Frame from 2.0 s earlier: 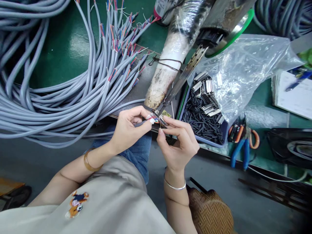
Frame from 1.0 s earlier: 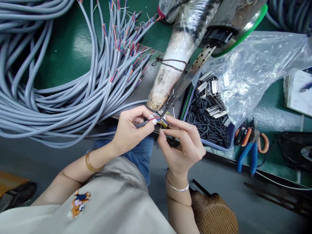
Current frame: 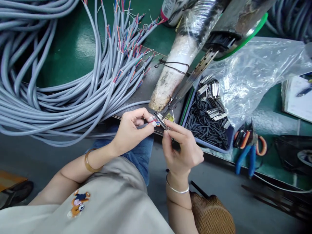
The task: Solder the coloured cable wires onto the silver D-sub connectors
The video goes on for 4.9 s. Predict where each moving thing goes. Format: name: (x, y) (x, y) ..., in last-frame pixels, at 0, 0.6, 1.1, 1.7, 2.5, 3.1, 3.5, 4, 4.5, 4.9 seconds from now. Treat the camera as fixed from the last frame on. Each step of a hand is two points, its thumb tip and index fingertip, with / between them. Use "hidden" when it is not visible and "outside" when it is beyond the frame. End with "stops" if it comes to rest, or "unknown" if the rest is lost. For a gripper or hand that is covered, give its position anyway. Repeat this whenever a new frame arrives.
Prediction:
silver D-sub connector: (160, 121) (162, 122) (163, 121) (164, 121) (163, 122) (157, 129) stops
grey cable with coloured wires: (144, 125) (145, 125) (145, 123) (146, 124) (146, 126) (143, 136) (142, 138) (144, 137) (140, 141) (140, 142)
left hand: (156, 126)/(151, 126) (158, 126)/(151, 127) (159, 123)/(153, 124) (159, 124)/(154, 125) (159, 125)/(153, 126) (158, 139)/(157, 129) (156, 140)/(152, 129) (159, 138)/(149, 137) (157, 135)/(145, 137) (158, 139)/(146, 136)
right hand: (165, 133)/(165, 133) (164, 133)/(164, 136) (164, 131)/(165, 133) (164, 130)/(165, 132) (162, 133)/(163, 135) (161, 134)/(161, 139) stops

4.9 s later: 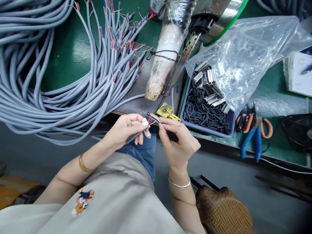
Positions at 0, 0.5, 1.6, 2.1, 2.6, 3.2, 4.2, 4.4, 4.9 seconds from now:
silver D-sub connector: (155, 118) (155, 118) (159, 120) (157, 120) (156, 118) (155, 113) (158, 109) stops
grey cable with coloured wires: (139, 132) (142, 127) (144, 129) (145, 130) (145, 129) (144, 120) (144, 115) stops
left hand: (156, 125)/(146, 127) (156, 130)/(146, 124) (157, 128)/(147, 131) (158, 136)/(148, 130) (158, 127)/(151, 126) (157, 120)/(148, 119) (158, 113)/(150, 114) (158, 113)/(150, 114) (157, 110)/(149, 112)
right hand: (160, 126)/(159, 127) (161, 125)/(161, 126) (163, 127)/(164, 129) (163, 127)/(163, 128) (162, 126)/(162, 127) (159, 123)/(158, 124) (163, 119)/(163, 119) (163, 119)/(163, 119) (162, 117)/(161, 117)

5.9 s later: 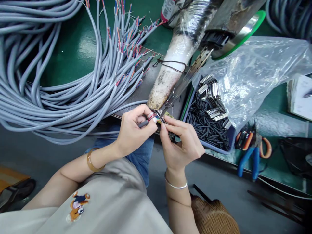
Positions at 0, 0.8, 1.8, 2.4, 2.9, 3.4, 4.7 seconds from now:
silver D-sub connector: (159, 116) (160, 124) (159, 117) (158, 118) (157, 116) (157, 116) (164, 132)
grey cable with coloured wires: (144, 123) (144, 130) (147, 120) (147, 120) (147, 119) (146, 119) (142, 138)
left hand: (156, 121)/(151, 124) (159, 132)/(151, 130) (162, 122)/(151, 122) (165, 123)/(151, 123) (165, 120)/(150, 121) (164, 122)/(151, 121) (154, 142)/(154, 143)
right hand: (161, 124)/(162, 127) (188, 143)/(201, 143) (162, 128)/(162, 131) (160, 128)/(161, 133) (160, 125)/(160, 129) (157, 126)/(159, 129) (165, 138)/(169, 142)

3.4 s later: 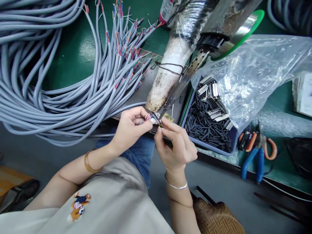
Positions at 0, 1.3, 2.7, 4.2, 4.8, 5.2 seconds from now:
silver D-sub connector: (156, 118) (163, 134) (158, 120) (157, 118) (157, 118) (158, 121)
grey cable with coloured wires: (144, 121) (141, 140) (142, 126) (142, 127) (142, 125) (142, 130)
left hand: (163, 124)/(150, 123) (153, 144)/(153, 145) (154, 124)/(150, 126) (151, 123)/(152, 130) (151, 125)/(152, 129) (151, 129)/(153, 131)
right hand: (157, 128)/(158, 131) (164, 139)/(168, 144) (161, 130)/(161, 133) (159, 126)/(159, 128) (159, 128)/(160, 132) (160, 132)/(160, 134)

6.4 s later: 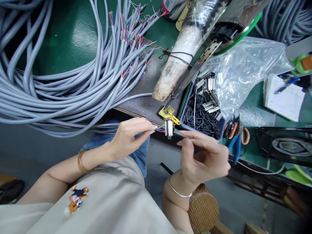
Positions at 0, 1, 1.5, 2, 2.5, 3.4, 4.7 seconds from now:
silver D-sub connector: (169, 128) (167, 129) (165, 127) (165, 126) (168, 129) (165, 128) (169, 134)
left hand: (153, 131)/(158, 132) (159, 134)/(154, 134) (157, 132)/(151, 132) (155, 128)/(148, 132) (157, 130)/(150, 133) (157, 131)/(151, 133) (161, 135)/(152, 139)
right hand: (183, 138)/(188, 143) (181, 129)/(181, 131) (148, 139)/(149, 132) (162, 135)/(161, 135) (163, 131)/(164, 126) (166, 129)/(162, 126) (171, 135)/(166, 134)

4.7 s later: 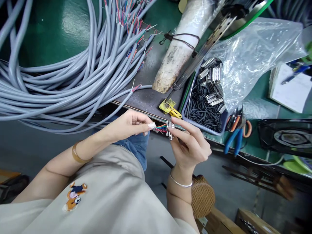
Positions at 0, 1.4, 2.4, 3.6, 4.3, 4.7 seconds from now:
silver D-sub connector: (170, 129) (163, 114) (166, 125) (162, 115) (159, 108) (160, 106)
grey cable with coloured wires: (151, 128) (147, 113) (145, 121) (143, 117) (142, 117) (143, 113)
left hand: (162, 129)/(152, 133) (157, 114)/(152, 112) (158, 124)/(154, 122) (165, 116)/(153, 115) (156, 119)/(151, 118) (160, 114)/(150, 112)

